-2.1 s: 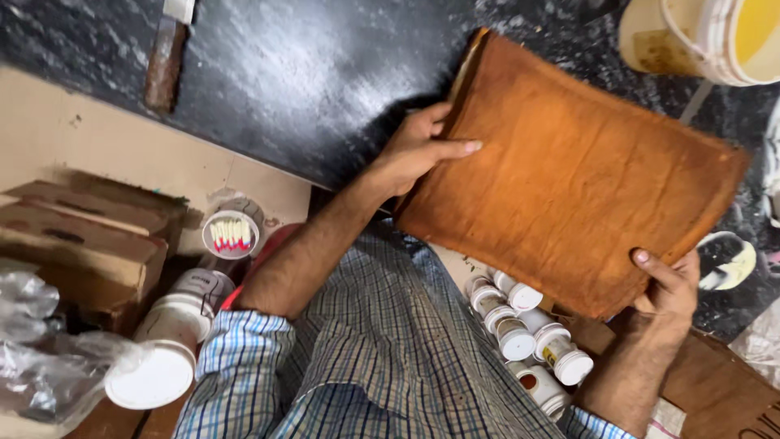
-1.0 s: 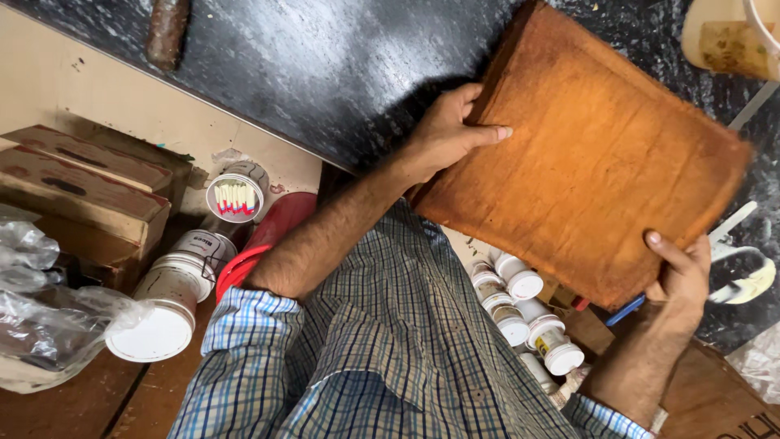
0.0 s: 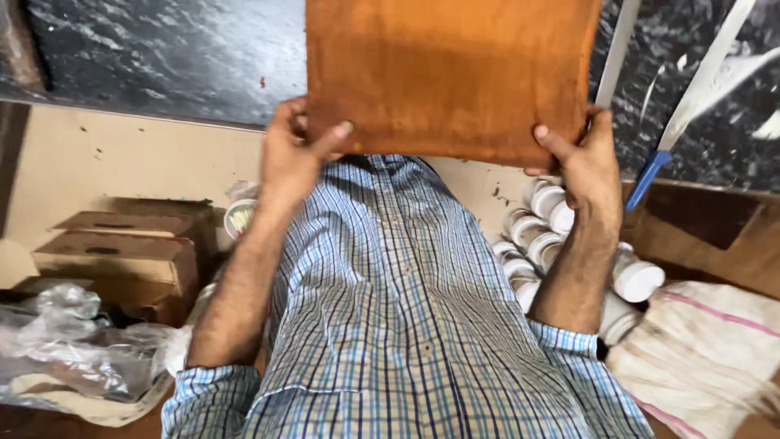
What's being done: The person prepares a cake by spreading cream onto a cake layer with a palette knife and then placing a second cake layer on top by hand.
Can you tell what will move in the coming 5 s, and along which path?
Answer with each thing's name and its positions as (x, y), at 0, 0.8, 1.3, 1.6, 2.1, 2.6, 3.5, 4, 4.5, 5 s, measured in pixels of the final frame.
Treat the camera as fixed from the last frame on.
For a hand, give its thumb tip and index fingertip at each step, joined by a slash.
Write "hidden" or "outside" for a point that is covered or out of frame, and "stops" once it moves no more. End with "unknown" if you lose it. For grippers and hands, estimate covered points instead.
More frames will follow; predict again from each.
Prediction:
stacked rectangular sponge cake: (448, 67) (447, 27) outside (427, 24) (442, 34) (478, 12) (529, 21) (481, 36) (523, 27) (493, 22)
left hand: (343, 130)/(313, 101) outside outside outside outside outside (422, 86)/(380, 27) (319, 113)/(312, 75) (365, 118)/(352, 71) (397, 113)/(388, 89)
right hand: (537, 127)/(563, 107) (531, 119)/(560, 89) (501, 103)/(547, 59) outside (491, 8)/outside outside outside (483, 50)/outside (431, 114)/(429, 45) (471, 31)/outside

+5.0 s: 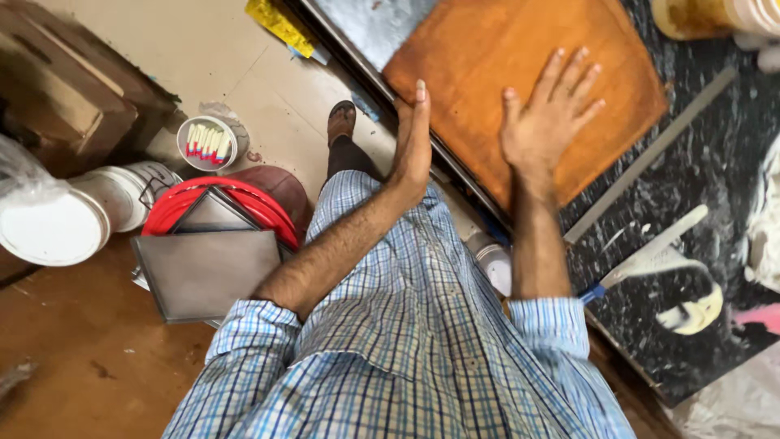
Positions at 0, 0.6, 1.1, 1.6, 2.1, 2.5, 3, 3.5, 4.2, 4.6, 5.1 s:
stacked rectangular sponge cake: (526, 85) (519, 80) (522, 90) (492, 73) (517, 59) (507, 65) (501, 60) (492, 72) (515, 54) outside (562, 21)
left hand: (416, 98)/(416, 86) (442, 100)/(408, 75) (562, 87)/(582, 28) (576, 128)/(602, 59) (557, 160)/(588, 111) (558, 158)/(589, 115) (542, 179)/(575, 137) outside outside outside outside
right hand: (506, 83)/(563, 47) (509, 114)/(569, 98) (528, 116)/(584, 104) (621, 189)/(621, 158) (529, 191)/(551, 169) (605, 106)/(633, 102) (513, 197)/(535, 180) (573, 122)/(555, 132) (567, 108)/(597, 96) (603, 109)/(668, 96) (578, 126)/(615, 110)

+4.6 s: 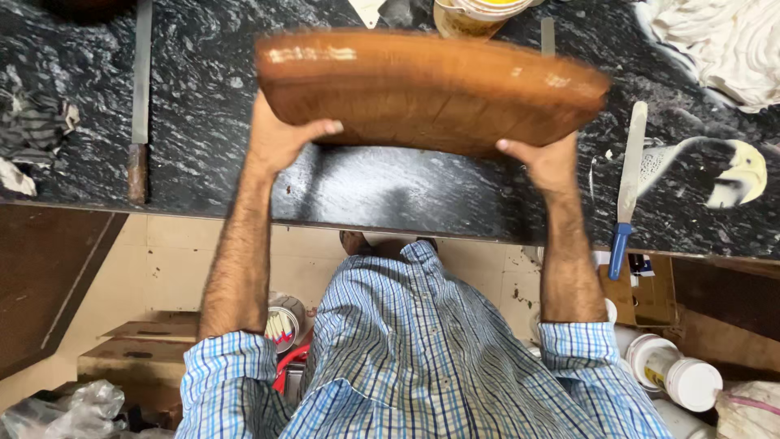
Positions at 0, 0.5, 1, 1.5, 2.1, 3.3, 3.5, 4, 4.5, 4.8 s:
stacked rectangular sponge cake: (427, 93) (424, 117) (422, 154) (411, 181) (417, 128) (444, 118) (429, 138) (397, 148) (393, 131) (384, 133)
left hand: (335, 125)/(302, 75) (297, 143)/(293, 106) (263, 171)/(319, 160) (283, 172)/(313, 159) (414, 124)/(402, 75) (419, 162)/(411, 112) (359, 70)/(349, 68) (404, 131)/(396, 93) (395, 155)/(374, 114) (330, 212)/(305, 211)
right hand: (499, 142)/(534, 100) (498, 157)/(513, 128) (547, 183)/(498, 179) (537, 179)/(510, 167) (437, 129)/(478, 90) (508, 162)/(527, 126) (479, 86)/(490, 64) (408, 130)/(410, 89) (411, 144)/(424, 102) (406, 144)/(420, 104)

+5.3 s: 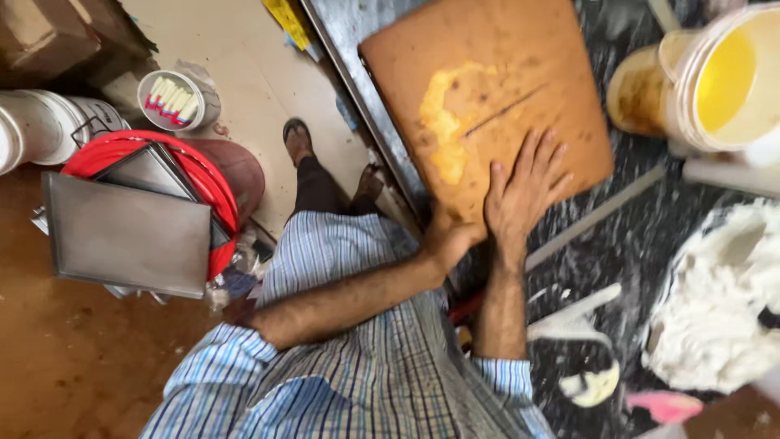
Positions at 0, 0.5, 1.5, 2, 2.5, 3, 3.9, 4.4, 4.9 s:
stacked rectangular sponge cake: (494, 110) (488, 124) (564, 114) (568, 153) outside stops
left hand: (477, 231)/(458, 209) (416, 84)/(364, 80) (479, 201)/(479, 200) (517, 166)/(526, 111) outside outside outside outside outside
right hand: (494, 160)/(534, 129) (510, 166)/(551, 138) (556, 208)/(588, 196) (515, 166)/(559, 146) (491, 132)/(519, 122) outside unknown

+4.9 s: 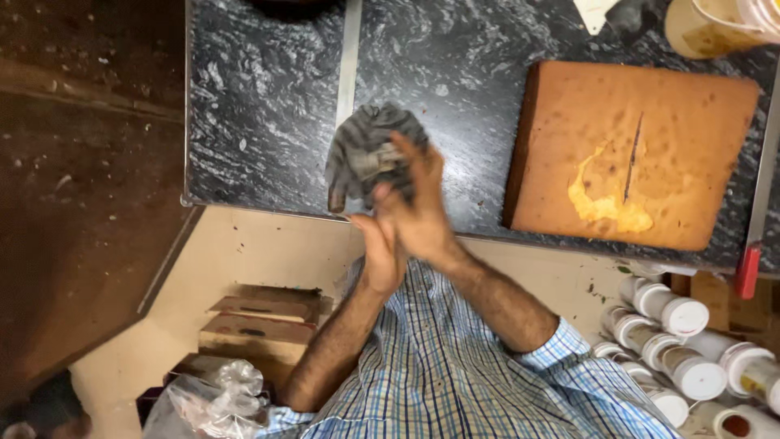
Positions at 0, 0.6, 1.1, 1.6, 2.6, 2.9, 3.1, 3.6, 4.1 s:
long wooden-handled knife: (347, 83) (328, 127) (226, 203) (359, 177) (621, 158) (621, 158) (621, 158) hidden hidden
grey striped cloth: (375, 152) (367, 160) (363, 18) (449, 126) (590, 216) (590, 216) (590, 216) hidden hidden
rectangular metal baking tray: outside outside outside outside outside outside outside (461, 324) (499, 333)
left hand: (349, 215)/(388, 172) (317, 206)/(309, 205) (255, 308)/(269, 305) (372, 278)/(368, 280) (458, 257)/(461, 244) (412, 322)/(414, 314) (427, 328)/(431, 322) (488, 292)/(482, 306) (527, 307)/(514, 313)
right hand: (389, 182)/(411, 141) (363, 205)/(364, 172) (370, 33)/outside (488, 92)/(474, 98) (645, 190)/(697, 149) (760, 198)/outside outside outside outside

